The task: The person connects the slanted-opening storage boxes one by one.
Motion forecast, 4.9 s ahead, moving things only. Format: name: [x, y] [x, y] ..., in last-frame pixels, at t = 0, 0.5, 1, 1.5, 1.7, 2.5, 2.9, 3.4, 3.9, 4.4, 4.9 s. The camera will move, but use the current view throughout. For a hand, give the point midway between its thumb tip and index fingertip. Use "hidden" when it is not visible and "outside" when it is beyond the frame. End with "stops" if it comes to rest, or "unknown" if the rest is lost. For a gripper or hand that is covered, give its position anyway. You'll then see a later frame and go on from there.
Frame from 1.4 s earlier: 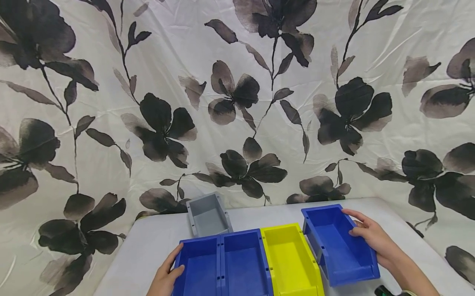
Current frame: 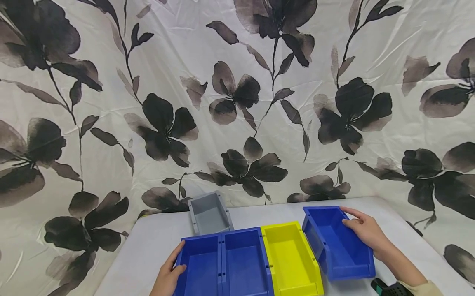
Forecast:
blue storage box: [338, 243] [340, 236] [336, 239] [336, 241] [336, 243] [335, 245] [334, 246] [334, 245] [334, 246] [331, 254] [331, 253]
right hand: [333, 212] [333, 204] [331, 206] [330, 209] [329, 211] [305, 210] [298, 216] [299, 220] [298, 221] [294, 228] [295, 228]

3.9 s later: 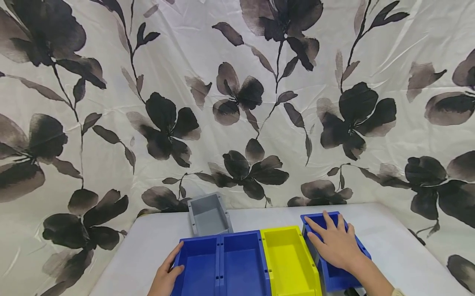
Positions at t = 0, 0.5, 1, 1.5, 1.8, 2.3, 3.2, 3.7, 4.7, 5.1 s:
gray storage box: [209, 216] [209, 216] [209, 216] [209, 216] [209, 216] [209, 216] [209, 216] [207, 217] [235, 195] [274, 195]
right hand: [298, 225] [295, 232] [295, 232] [296, 232] [296, 225] [257, 209] [219, 199] [213, 204] [241, 178] [277, 175]

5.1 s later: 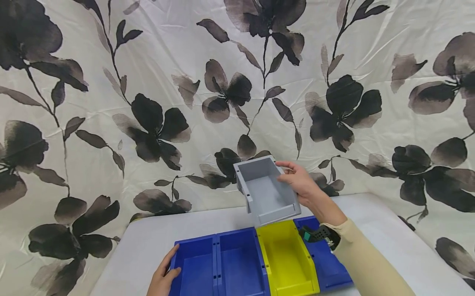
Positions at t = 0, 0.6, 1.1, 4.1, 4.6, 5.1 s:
gray storage box: [266, 191] [338, 193] [367, 206] hidden [370, 231] [371, 227]
right hand: [269, 171] [338, 176] [367, 187] unknown

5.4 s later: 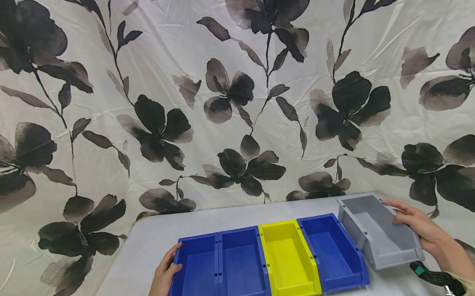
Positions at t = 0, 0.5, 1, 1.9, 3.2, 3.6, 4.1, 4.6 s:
gray storage box: [380, 231] [378, 234] [378, 234] [377, 234] [373, 245] stops
left hand: [175, 252] [175, 252] [174, 252] [175, 252] [175, 250] [173, 249] [174, 247] [155, 230]

